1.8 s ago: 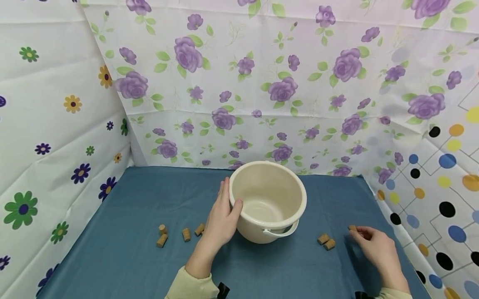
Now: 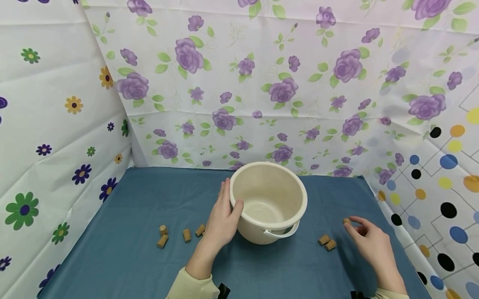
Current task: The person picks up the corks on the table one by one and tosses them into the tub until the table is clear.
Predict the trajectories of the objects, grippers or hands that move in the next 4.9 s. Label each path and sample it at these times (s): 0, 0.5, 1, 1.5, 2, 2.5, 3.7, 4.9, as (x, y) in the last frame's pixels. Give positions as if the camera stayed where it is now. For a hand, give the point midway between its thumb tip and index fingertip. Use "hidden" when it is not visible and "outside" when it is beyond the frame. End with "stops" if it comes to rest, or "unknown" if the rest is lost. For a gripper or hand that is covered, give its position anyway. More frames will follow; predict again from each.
brown cork: (347, 221) (343, 219) (340, 218) (338, 216) (332, 210) (323, 200) (310, 191) (300, 187)
right hand: (341, 217) (337, 215) (335, 215) (333, 213) (327, 207) (319, 196) (306, 187) (296, 184)

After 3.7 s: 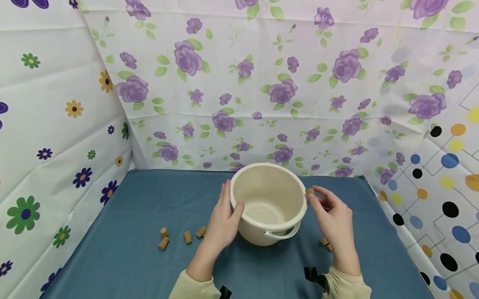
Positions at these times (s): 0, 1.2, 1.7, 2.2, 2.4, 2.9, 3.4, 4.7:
brown cork: (310, 192) (299, 188) (293, 190) (287, 192) (281, 192) (275, 212) stops
right hand: (307, 188) (296, 185) (290, 188) (283, 190) (280, 190) (282, 190) (282, 190) (288, 190)

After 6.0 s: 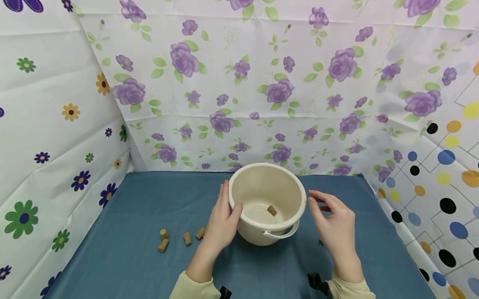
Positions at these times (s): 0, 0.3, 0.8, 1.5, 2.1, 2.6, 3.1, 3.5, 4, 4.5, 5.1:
right hand: (305, 194) (312, 198) (327, 208) (331, 219) (325, 242) (324, 244) (323, 243) (324, 243) (324, 243) (322, 242) (328, 241)

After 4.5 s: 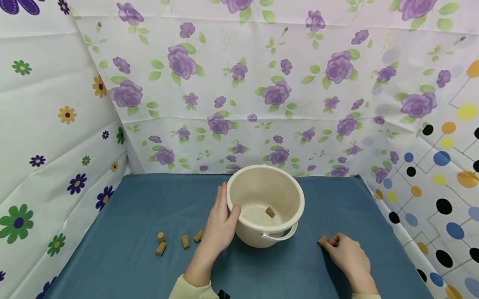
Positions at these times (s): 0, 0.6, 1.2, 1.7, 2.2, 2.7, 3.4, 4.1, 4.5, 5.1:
brown cork: (329, 244) (330, 243) (329, 243) (329, 243) (332, 239) (335, 233) (337, 225) (335, 215) (330, 207) (321, 198)
right hand: (321, 244) (326, 242) (327, 242) (327, 242) (329, 240) (331, 233) (333, 225) (330, 214) (325, 207) (318, 198)

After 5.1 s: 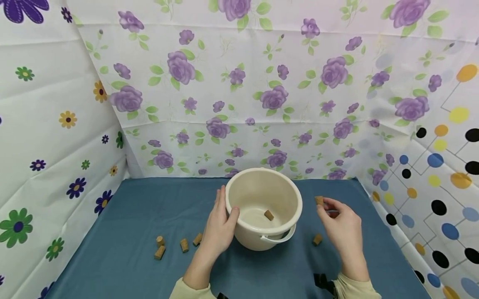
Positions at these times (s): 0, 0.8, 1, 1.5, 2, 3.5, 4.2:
brown cork: (319, 200) (302, 195) (300, 192) (288, 193) (285, 193) (274, 196) (271, 197)
right hand: (316, 200) (299, 193) (297, 192) (286, 193) (281, 192) (270, 197) (268, 198)

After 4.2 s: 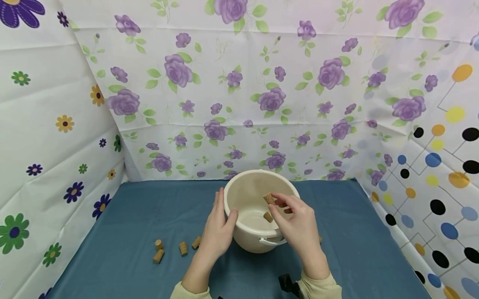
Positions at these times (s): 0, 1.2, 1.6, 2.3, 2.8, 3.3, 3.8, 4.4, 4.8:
brown cork: (269, 199) (274, 228) stops
right hand: (266, 200) (269, 199) (275, 197) (279, 195) (289, 196) (309, 202) (319, 216) (317, 230) (321, 236)

